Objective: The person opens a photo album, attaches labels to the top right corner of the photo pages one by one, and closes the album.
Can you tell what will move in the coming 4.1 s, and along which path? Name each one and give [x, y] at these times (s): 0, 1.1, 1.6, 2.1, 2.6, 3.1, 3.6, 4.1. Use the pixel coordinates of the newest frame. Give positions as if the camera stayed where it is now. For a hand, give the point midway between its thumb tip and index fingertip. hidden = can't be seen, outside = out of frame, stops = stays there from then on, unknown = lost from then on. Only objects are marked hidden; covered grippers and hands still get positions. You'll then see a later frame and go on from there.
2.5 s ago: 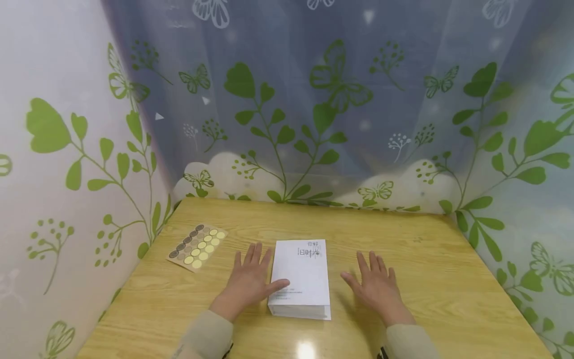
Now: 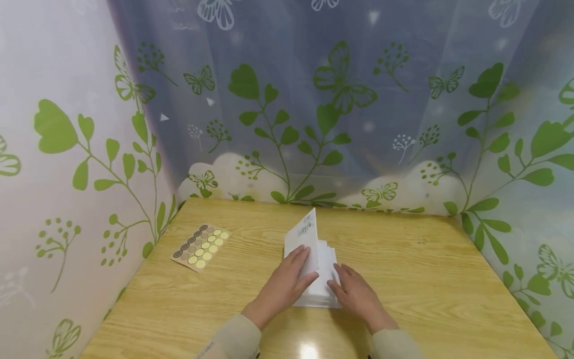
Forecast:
white photo album: [313, 269] [305, 272] [294, 270] [287, 272] stops
left hand: [312, 256] [276, 247] [250, 252] [237, 262] [231, 272] [231, 280] [245, 276] [293, 271]
right hand: [330, 268] [327, 275] [324, 274] [321, 274] [319, 274] [319, 275] [318, 274] [325, 271]

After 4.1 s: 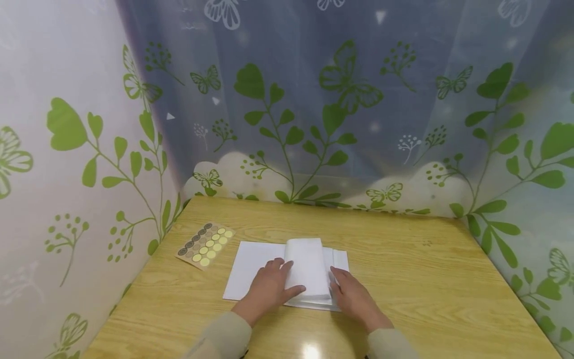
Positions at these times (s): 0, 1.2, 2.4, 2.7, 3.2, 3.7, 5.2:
left hand: [296, 270] [311, 278] [303, 274] [298, 272] [282, 264] [264, 259] [293, 274]

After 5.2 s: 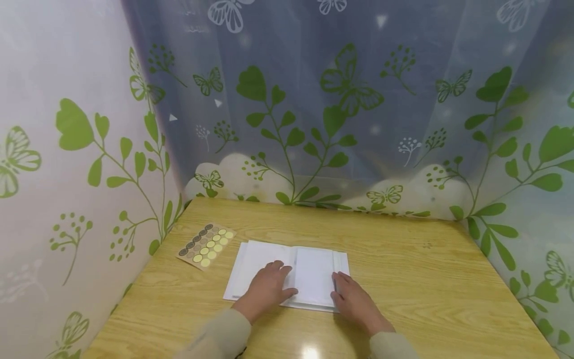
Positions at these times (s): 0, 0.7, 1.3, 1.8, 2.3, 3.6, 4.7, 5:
left hand: [293, 275] [315, 285] [312, 285] [312, 284] [309, 280] [254, 264] [245, 282] [250, 285]

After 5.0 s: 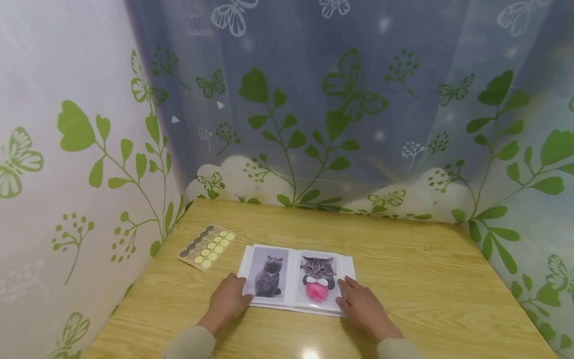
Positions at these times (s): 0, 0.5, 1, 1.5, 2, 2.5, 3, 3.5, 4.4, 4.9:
white photo album: [294, 279] [306, 283] [312, 285] stops
sheet of round gold stickers: [207, 248] [207, 248] [207, 248] [207, 248] [207, 248] [207, 248] [207, 248] [209, 246] [210, 242] [225, 238]
left hand: [251, 288] [263, 291] [268, 294] [264, 289] [246, 271] [217, 253] [199, 247] [201, 254] [202, 250] [215, 242]
right hand: [337, 284] [348, 288] [355, 290] [356, 287] [344, 277] [335, 277] [334, 280] unknown

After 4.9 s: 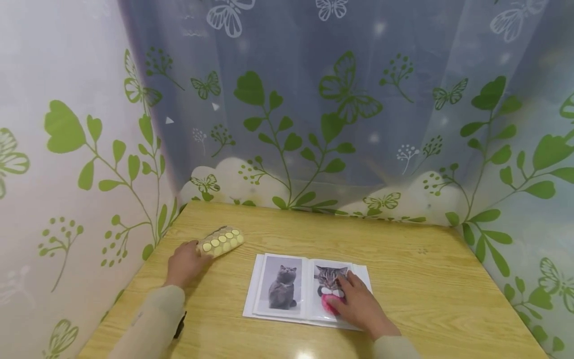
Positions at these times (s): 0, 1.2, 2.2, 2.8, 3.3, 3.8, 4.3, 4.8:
sheet of round gold stickers: [220, 241] [243, 240] [272, 238] [309, 262] [305, 261] [305, 265] [301, 250] [295, 231]
left hand: [209, 245] [230, 235] [252, 235] [285, 251] [277, 251] [279, 252] [278, 251] [284, 248]
right hand: [331, 281] [331, 280] [330, 267] [333, 261] [334, 265] [334, 264] [335, 258] [320, 263]

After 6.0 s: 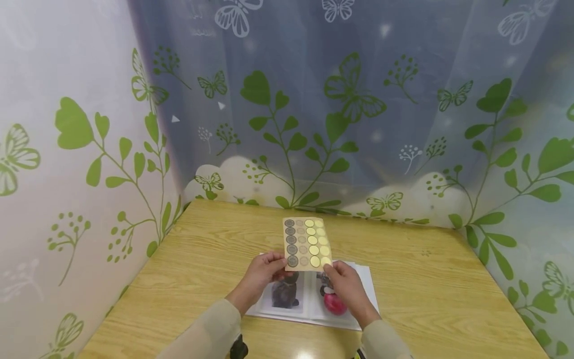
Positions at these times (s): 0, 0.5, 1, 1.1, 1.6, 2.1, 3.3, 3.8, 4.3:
sheet of round gold stickers: [307, 244] [305, 250] [302, 267] [303, 267] [315, 272] [320, 266] [319, 265] [321, 265] [316, 267]
left hand: [290, 256] [290, 258] [275, 244] [275, 245] [287, 259] [297, 265] [305, 269] [304, 268] [297, 265]
right hand: [323, 264] [325, 268] [330, 279] [331, 277] [345, 254] [305, 266] [305, 270] [309, 268] [320, 260]

